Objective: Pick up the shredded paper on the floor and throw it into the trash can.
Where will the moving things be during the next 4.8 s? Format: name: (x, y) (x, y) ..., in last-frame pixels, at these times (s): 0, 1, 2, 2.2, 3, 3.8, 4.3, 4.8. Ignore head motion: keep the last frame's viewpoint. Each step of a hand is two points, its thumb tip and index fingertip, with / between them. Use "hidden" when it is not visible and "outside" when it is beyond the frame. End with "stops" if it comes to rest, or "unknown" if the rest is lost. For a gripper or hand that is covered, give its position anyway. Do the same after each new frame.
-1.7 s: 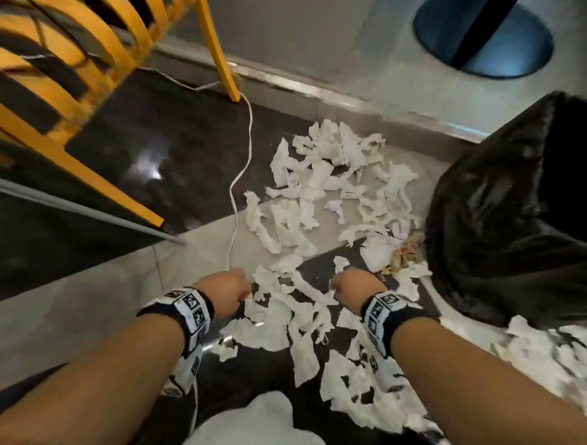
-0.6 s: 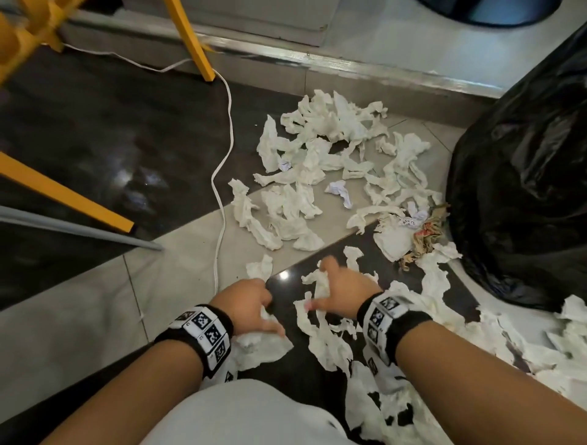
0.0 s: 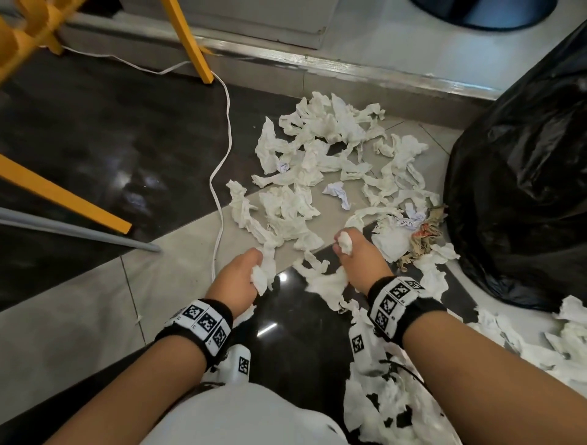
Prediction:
bunch of white shredded paper: (262, 275) (220, 378) (254, 262) (267, 232) outside hidden hidden hidden
bunch of white shredded paper: (332, 273) (314, 273) outside outside hidden hidden hidden hidden
bunch of white shredded paper: (280, 214) (280, 214) (280, 214) (280, 214) hidden (288, 231) (262, 228) (292, 217)
bunch of white shredded paper: (391, 235) (391, 235) (391, 235) (391, 235) (391, 235) (391, 235) (383, 218) (371, 232)
brown crumpled paper scrap: (423, 238) (423, 238) (423, 238) (423, 238) (423, 238) (423, 238) (423, 238) (404, 244)
left hand: (256, 273)/(263, 263) (222, 370)/(226, 362) (260, 274)/(264, 270) (263, 244)/(272, 232) outside (288, 226)/(290, 222) (276, 209)/(274, 203) (290, 209)/(292, 201)
right hand: (337, 247)/(336, 242) (316, 284)/(320, 288) (545, 12)/outside outside unknown

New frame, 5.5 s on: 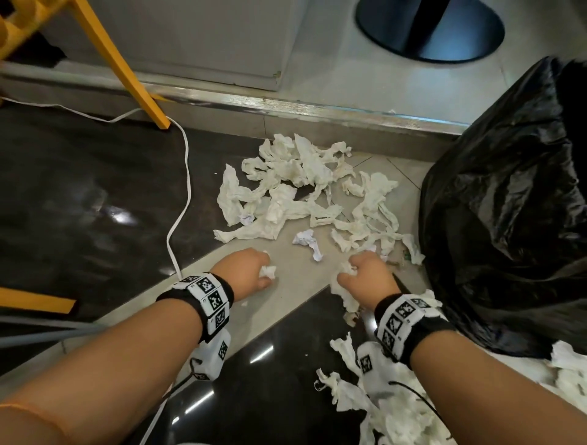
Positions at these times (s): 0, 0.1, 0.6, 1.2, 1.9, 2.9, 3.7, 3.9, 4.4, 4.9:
bunch of white shredded paper: (267, 272) (272, 271) (314, 279) (346, 320) (326, 214) outside hidden hidden hidden hidden
bunch of white shredded paper: (347, 284) (346, 275) (377, 265) (423, 288) (431, 196) hidden hidden hidden hidden hidden
brown crumpled paper scrap: (350, 317) (341, 311) (346, 278) (358, 312) (333, 212) outside hidden hidden hidden hidden
bunch of white shredded paper: (255, 211) (255, 211) (255, 211) (255, 211) (255, 211) (255, 211) (255, 211) (254, 205) (248, 210) (255, 243)
bunch of white shredded paper: (356, 231) (356, 231) (356, 231) (356, 231) (356, 231) (356, 231) (356, 231) (336, 231) (321, 247) (359, 237)
left hand: (271, 278)/(262, 270) (269, 280)/(266, 272) (311, 279)/(310, 267) (329, 313)/(339, 308) (327, 220)/(323, 217) outside (251, 227)/(285, 207) (261, 231)/(271, 219) (247, 218)/(253, 215) (255, 249)/(253, 242)
right hand: (340, 274)/(345, 274) (351, 265)/(347, 261) (377, 275)/(384, 258) (413, 278)/(429, 284) (459, 191)/(451, 185) outside (361, 215)/(351, 208) (342, 223)/(333, 216) (325, 247)/(319, 245) (349, 236)/(359, 236)

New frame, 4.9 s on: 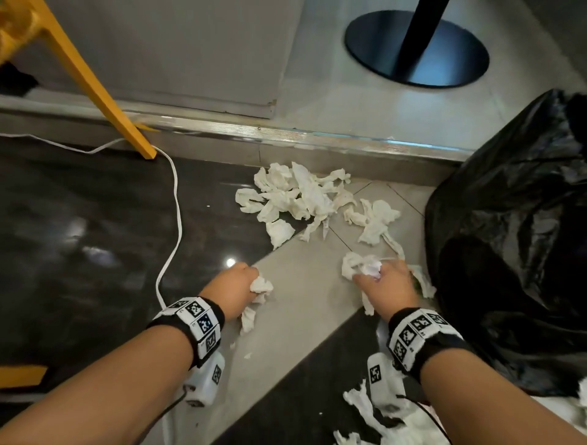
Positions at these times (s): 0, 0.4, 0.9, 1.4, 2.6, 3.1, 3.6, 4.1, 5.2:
bunch of white shredded paper: (259, 291) (286, 287) (328, 290) (552, 250) hidden hidden hidden hidden hidden
bunch of white shredded paper: (363, 268) (359, 279) (464, 180) outside hidden hidden hidden hidden hidden
bunch of white shredded paper: (289, 195) (289, 195) (289, 195) hidden (281, 213) (283, 224) (282, 238) (317, 194) (300, 229)
left hand: (256, 292)/(253, 283) (275, 284)/(272, 290) (281, 275)/(278, 279) (401, 221)/(366, 203) (285, 238)/(291, 216) (298, 238)/(300, 230) (279, 227)/(269, 231) (338, 210)/(321, 173) (301, 232)/(293, 232)
right hand: (359, 275)/(368, 272) (366, 292)/(364, 289) (516, 149)/(516, 168) outside (506, 204)/(511, 181) (419, 255)/(418, 246) (365, 316)/(368, 275) (399, 305)/(380, 304) (399, 243)/(398, 263)

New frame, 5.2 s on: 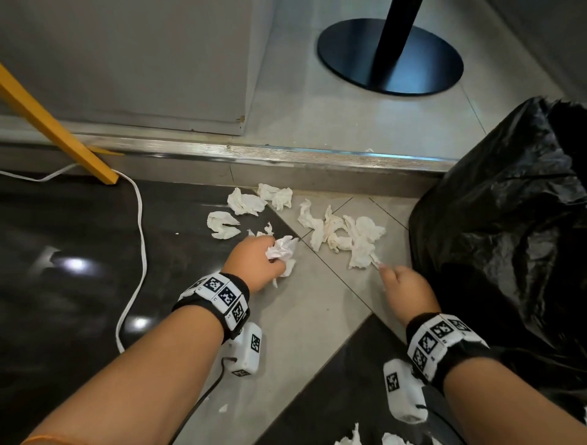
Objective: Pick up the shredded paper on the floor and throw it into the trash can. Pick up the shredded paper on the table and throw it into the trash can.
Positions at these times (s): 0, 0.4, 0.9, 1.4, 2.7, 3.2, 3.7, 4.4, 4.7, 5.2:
bunch of white shredded paper: (282, 251) (251, 247) (243, 244) (238, 254) (216, 267) (370, 109) outside hidden hidden hidden
bunch of white shredded paper: (360, 242) (354, 232) (348, 269) (310, 233) (261, 231) (402, 54) outside hidden hidden hidden
left hand: (278, 260)/(269, 263) (246, 261)/(248, 260) (235, 265)/(241, 250) (233, 265)/(233, 256) (215, 281)/(215, 272) (377, 142)/(376, 122) outside outside outside outside
right hand: (386, 267)/(386, 289) (365, 270)/(345, 227) (348, 274)/(354, 280) (327, 249)/(299, 224) (250, 242)/(257, 236) (490, 27)/(474, 88) outside outside outside outside

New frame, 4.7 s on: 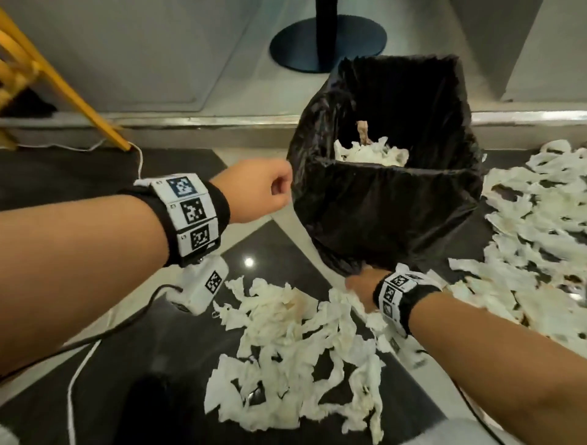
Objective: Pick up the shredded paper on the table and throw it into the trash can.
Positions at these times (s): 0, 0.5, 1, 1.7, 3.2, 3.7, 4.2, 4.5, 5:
bunch of white shredded paper: (275, 321) (275, 321) (277, 323) (249, 299) (236, 292) (256, 331) (247, 311) (218, 276) (217, 318)
bunch of white shredded paper: (371, 317) (379, 301) (339, 312) (309, 323) (295, 399) (299, 320) (285, 322) (291, 308) (267, 340)
left hand: (290, 193)/(285, 191) (246, 281)/(245, 280) (265, 307)/(270, 310) (233, 274)/(234, 279) (218, 277)/(228, 274) (241, 380)/(255, 353) (238, 309)/(233, 315) (214, 286)/(212, 270) (208, 329)/(224, 317)
right hand: (357, 294)/(352, 283) (377, 285)/(372, 291) (330, 317)/(345, 322) (317, 326)/(318, 318) (303, 402)/(295, 386) (283, 321)/(298, 317) (292, 322)/(270, 300) (298, 313)/(300, 307) (274, 341)/(248, 328)

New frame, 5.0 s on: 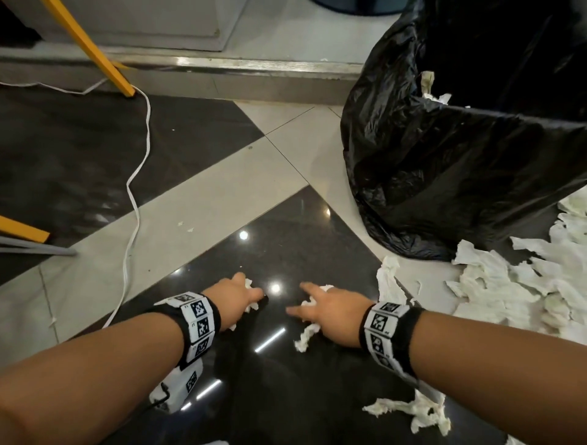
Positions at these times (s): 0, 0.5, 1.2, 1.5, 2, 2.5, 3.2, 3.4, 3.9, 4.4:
bunch of white shredded paper: (248, 295) (244, 292) (407, 24) (547, 72) hidden hidden hidden hidden hidden hidden
bunch of white shredded paper: (312, 321) (455, 61) hidden hidden hidden hidden hidden hidden hidden hidden
bunch of white paper strips: (424, 411) (424, 411) (424, 411) (424, 411) (424, 411) (424, 411) (451, 346) (421, 294) (435, 312) (478, 294)
left hand: (242, 307)/(258, 294) (245, 299)/(257, 301) outside outside (487, 218)/(499, 205) (525, 270)/(521, 258) (451, 349)/(446, 348) (452, 325)/(422, 318) (423, 314)/(427, 311) (480, 318)/(486, 307)
right hand: (324, 323)/(292, 308) (452, 11)/(459, 3) outside outside outside outside/(580, 362) outside outside outside/(580, 414) outside

